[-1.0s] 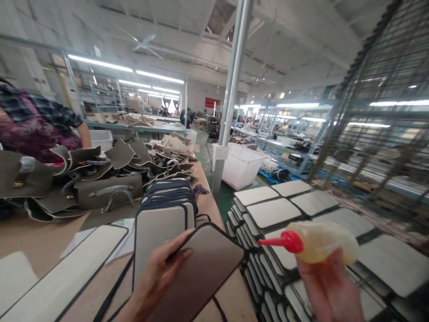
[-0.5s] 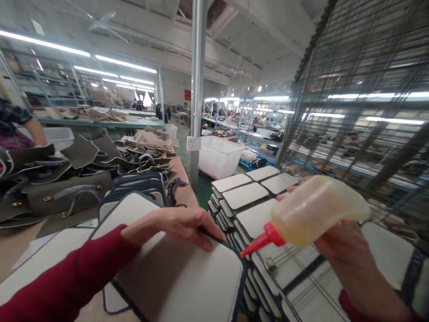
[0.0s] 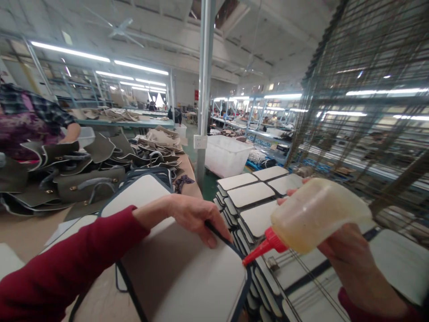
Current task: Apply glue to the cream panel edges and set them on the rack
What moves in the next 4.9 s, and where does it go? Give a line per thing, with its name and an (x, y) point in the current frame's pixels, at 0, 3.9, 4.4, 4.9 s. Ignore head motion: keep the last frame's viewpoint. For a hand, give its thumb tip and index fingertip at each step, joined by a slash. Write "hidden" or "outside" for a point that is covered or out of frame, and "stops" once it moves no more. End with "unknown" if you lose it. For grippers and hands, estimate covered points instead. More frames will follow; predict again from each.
cream panel with dark trim: (176, 266) (188, 231) (185, 237) (184, 238)
glue squeeze bottle with red nozzle: (313, 216) hidden (268, 207) (262, 213)
left hand: (213, 251)/(236, 252) (193, 191)/(196, 187) (187, 192)/(185, 194) (187, 191)/(183, 193)

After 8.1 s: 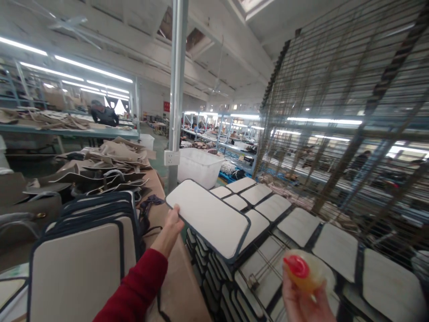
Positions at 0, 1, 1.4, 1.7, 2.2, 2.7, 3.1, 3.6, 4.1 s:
cream panel with dark trim: (209, 216) (210, 249) (210, 246) (209, 240) (211, 243) (209, 219) (226, 228) (234, 230) (221, 245)
glue squeeze bottle with red nozzle: (308, 273) (340, 274) (332, 277) (326, 280) (332, 254) (305, 265) (242, 263) (252, 265) hidden
left hand: (178, 206)/(179, 200) (186, 209)/(191, 203) (184, 209)/(189, 203) (182, 208)/(186, 202) (185, 205)/(188, 200) (178, 207)/(181, 200) (194, 226)/(196, 217) (198, 258)/(199, 248) (225, 229)/(228, 222)
right hand: (321, 275)/(302, 263) (350, 278)/(353, 252) unknown

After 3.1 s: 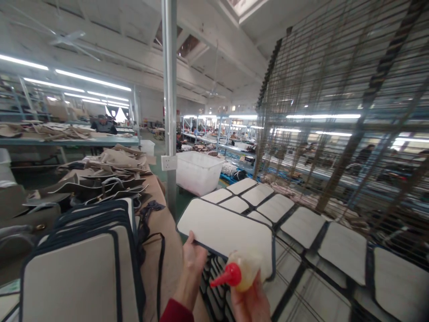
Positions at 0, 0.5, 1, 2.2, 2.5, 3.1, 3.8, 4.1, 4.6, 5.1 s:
cream panel with dark trim: (227, 233) (233, 235) (220, 252) (198, 295) (194, 301) (188, 300) (183, 297) (181, 297) (182, 291) (189, 283)
glue squeeze bottle with red nozzle: (243, 270) (253, 271) hidden (350, 247) (356, 256) (364, 271) (368, 285) (367, 287) (370, 288) (369, 296)
left hand: (192, 232)/(195, 221) (197, 266)/(198, 255) (223, 234)/(227, 226) (211, 259)/(226, 260) (208, 261)/(225, 261) (199, 261)/(216, 262) (192, 258)/(215, 254) (190, 257)/(213, 253) (189, 255)/(209, 250) (189, 253)/(208, 242)
right hand: (261, 271)/(248, 262) (266, 265)/(254, 256) unknown

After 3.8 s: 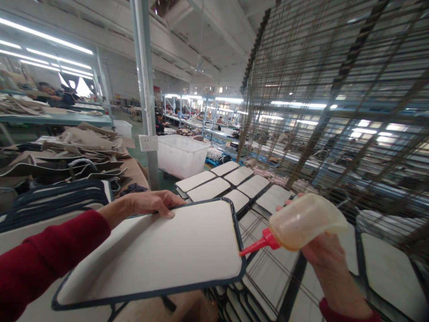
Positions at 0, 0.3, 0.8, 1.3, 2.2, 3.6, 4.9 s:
cream panel with dark trim: (164, 250) (162, 251) (164, 247) (171, 242) (178, 240) (172, 244) (178, 228)
glue squeeze bottle with red nozzle: (303, 224) (303, 225) (305, 227) (304, 232) (288, 225) (261, 227) (252, 238)
left hand: (172, 221)/(193, 218) (170, 221)/(192, 218) (169, 220)/(189, 216) (170, 219)/(188, 211) (175, 222)/(190, 211) (173, 217)/(182, 210) (174, 202)/(173, 200)
right hand: (319, 230)/(303, 198) (316, 232)/(303, 201) (315, 230)/(313, 204) (311, 235)/(316, 217) (292, 227)/(297, 225) (263, 228)/(267, 218) (244, 245)/(254, 232)

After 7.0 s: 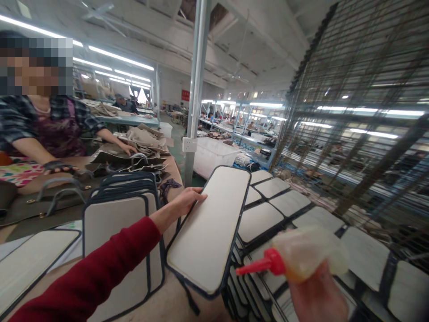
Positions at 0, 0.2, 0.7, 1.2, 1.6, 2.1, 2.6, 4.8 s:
cream panel with dark trim: (213, 224) (215, 232) (218, 237) (225, 241) (230, 252) (231, 250) (229, 244) (283, 269)
glue squeeze bottle with red nozzle: (305, 253) (306, 219) (286, 216) (290, 232) (291, 227) (296, 244) (295, 226) hidden
left hand: (211, 198)/(212, 195) (214, 203)/(217, 198) (220, 210)/(226, 204) (227, 218)/(229, 212) (234, 225)/(234, 215) (232, 224)/(230, 215) (229, 218)/(228, 210) (278, 243)/(277, 228)
right hand: (317, 252)/(306, 237) (313, 221)/(314, 214) (293, 217)/(301, 211) (292, 239)/(306, 228) (295, 228)/(308, 221) (299, 249)/(315, 236) (298, 233)/(311, 225) unknown

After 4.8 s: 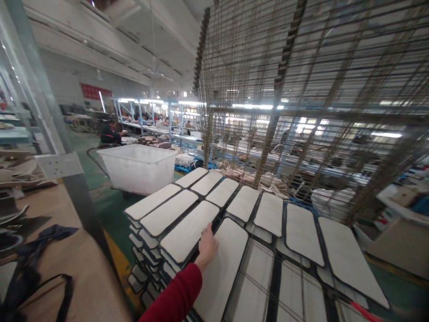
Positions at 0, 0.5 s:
left hand: (213, 243)/(211, 227) (212, 241)/(216, 242)

